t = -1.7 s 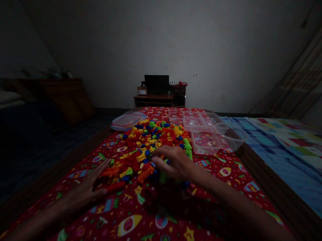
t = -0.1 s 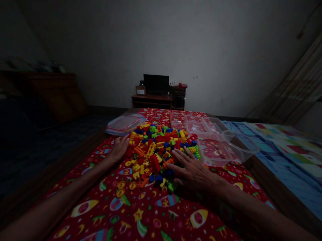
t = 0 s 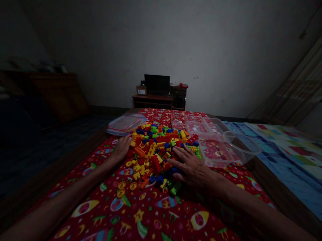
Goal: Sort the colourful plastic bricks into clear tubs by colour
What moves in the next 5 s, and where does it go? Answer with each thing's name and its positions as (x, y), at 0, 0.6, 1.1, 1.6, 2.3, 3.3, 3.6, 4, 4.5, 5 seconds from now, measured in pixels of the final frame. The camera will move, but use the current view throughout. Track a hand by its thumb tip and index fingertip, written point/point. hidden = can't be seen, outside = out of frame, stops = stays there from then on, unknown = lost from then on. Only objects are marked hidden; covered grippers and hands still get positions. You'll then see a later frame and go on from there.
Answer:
pile of colourful plastic bricks: (159, 151) (165, 157) (161, 162) (164, 160) (158, 159) (167, 163) (165, 159) stops
left hand: (130, 140)/(134, 137) (139, 141)/(145, 134) (137, 135)/(138, 133) (148, 133)/(152, 130) (132, 137)/(136, 135) (166, 135)/(168, 127) (142, 148)/(145, 137) (150, 156)/(151, 144) (160, 134)/(163, 131) (164, 132)/(164, 130)
right hand: (175, 176)/(167, 163) (144, 115)/(148, 122) unknown

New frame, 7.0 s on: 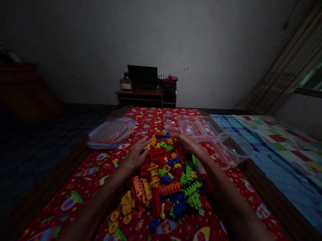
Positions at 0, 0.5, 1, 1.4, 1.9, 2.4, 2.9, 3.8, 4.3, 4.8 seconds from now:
small yellow brick: (170, 141) (171, 135) (192, 125) stops
long yellow brick: (151, 143) (153, 142) (154, 140) (159, 146) (161, 146) (193, 132) (197, 131) stops
yellow plastic brick: hidden hidden hidden hidden hidden hidden hidden hidden (166, 140) (191, 127)
left hand: (150, 148)/(153, 142) (151, 145)/(146, 147) (152, 144)/(150, 139) (157, 149)/(155, 139) (158, 150)/(157, 139) (154, 149)/(155, 148) (156, 170)/(156, 168) (149, 159)/(147, 161) (150, 147)/(150, 147) (152, 155)/(156, 148)
right hand: (180, 144)/(171, 139) (174, 138)/(173, 137) (192, 127)/(191, 130) (173, 142)/(168, 139) (169, 148)/(168, 148) (190, 129)/(189, 130) (183, 144)/(181, 143) (167, 151)/(171, 156) (170, 148)/(171, 145) (189, 126)/(188, 125)

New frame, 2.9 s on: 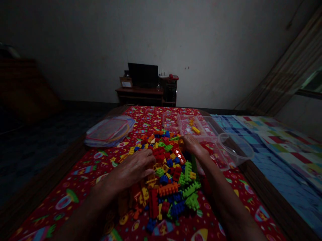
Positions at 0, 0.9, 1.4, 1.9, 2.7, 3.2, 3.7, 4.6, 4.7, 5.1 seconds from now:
yellow plastic brick: hidden hidden (164, 139) (190, 127) (188, 127) stops
long red brick: hidden hidden hidden (157, 151) (180, 134) (208, 153) stops
small green brick: hidden hidden hidden hidden hidden (162, 146) (161, 145) (216, 133) stops
left hand: (153, 170)/(154, 168) (147, 159)/(145, 161) (148, 146)/(149, 146) (150, 155)/(154, 147) (156, 158)/(156, 153) (153, 158)/(153, 155) (152, 154)/(154, 148) (153, 153)/(155, 148) (153, 153)/(154, 148) (150, 153)/(155, 146)
right hand: (182, 144)/(180, 142) (165, 151)/(170, 156) (168, 148)/(169, 144) (188, 126)/(187, 124) (186, 138)/(185, 141) (194, 137)/(192, 136) (171, 150)/(166, 145) (184, 133)/(180, 130) (170, 144)/(165, 141) (168, 149)/(162, 145)

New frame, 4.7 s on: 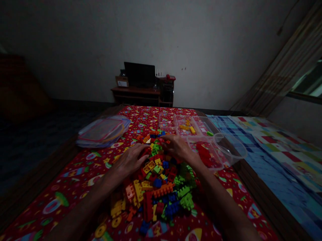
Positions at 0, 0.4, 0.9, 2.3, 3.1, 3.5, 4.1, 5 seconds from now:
green plastic brick: hidden hidden (169, 139) (202, 126) stops
red plastic brick: hidden hidden hidden hidden (156, 155) (156, 142) (201, 145) (202, 146)
orange plastic brick: hidden hidden hidden hidden hidden hidden (176, 157) (173, 131)
left hand: (148, 154)/(150, 148) (145, 153)/(150, 147) (148, 153)/(147, 153) (146, 154)/(148, 154) (146, 146)/(146, 141) (147, 145)/(143, 145) (151, 164)/(152, 162) (147, 157)/(148, 158)
right hand: (165, 144)/(161, 141) (163, 150)/(157, 145) (170, 141)/(166, 140) (171, 148)/(170, 151) (154, 159)/(154, 153) (162, 147)/(158, 145) (199, 138)/(202, 143) (175, 129)/(175, 135)

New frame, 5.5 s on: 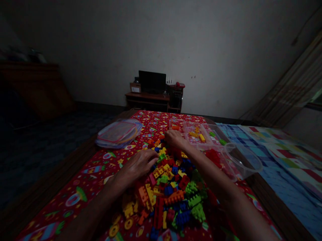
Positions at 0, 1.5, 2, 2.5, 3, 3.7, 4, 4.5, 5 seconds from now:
lime green brick: (162, 153) (162, 155) (168, 156) (187, 153) (207, 151) (216, 131) (217, 132) (219, 135) (219, 135)
long green brick: hidden hidden hidden hidden hidden hidden (196, 176) (192, 169) (189, 162)
left hand: (157, 158)/(158, 160) (159, 160)/(161, 156) (166, 160)/(165, 154) (193, 163)/(198, 158) (199, 153)/(203, 148) (184, 160)/(185, 158) (170, 159)/(173, 156) (182, 171)/(186, 168) (190, 172)/(188, 148)
right hand: (167, 136)/(166, 135) (179, 154)/(182, 157) (190, 141)/(189, 146) (220, 128)/(216, 134) (219, 129)/(214, 133) (214, 135)/(212, 136) (206, 135)/(203, 135) (189, 146)/(192, 153) (192, 144)/(190, 147)

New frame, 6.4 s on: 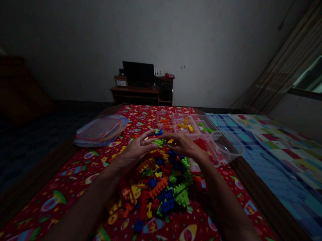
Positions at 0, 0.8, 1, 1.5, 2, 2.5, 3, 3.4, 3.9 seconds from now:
long green brick: (159, 143) (185, 133) (191, 131) (204, 126) stops
green studded brick: hidden hidden hidden hidden hidden (163, 149) (174, 135) (201, 126) (201, 125)
left hand: (160, 145)/(157, 131) (173, 181)/(180, 175) (173, 180)/(174, 177) (172, 171)/(170, 171) (169, 177)/(169, 176) (166, 154)/(165, 150) (164, 156)/(163, 155) (151, 160)/(153, 154) (144, 153)/(146, 152)
right hand: (165, 146)/(157, 141) (199, 122)/(198, 121) (190, 123)/(187, 125) (181, 128)/(179, 131) (177, 132)/(175, 135) (168, 147)/(162, 143) (178, 138)/(178, 141) (199, 123)/(198, 119) (163, 147)/(165, 147)

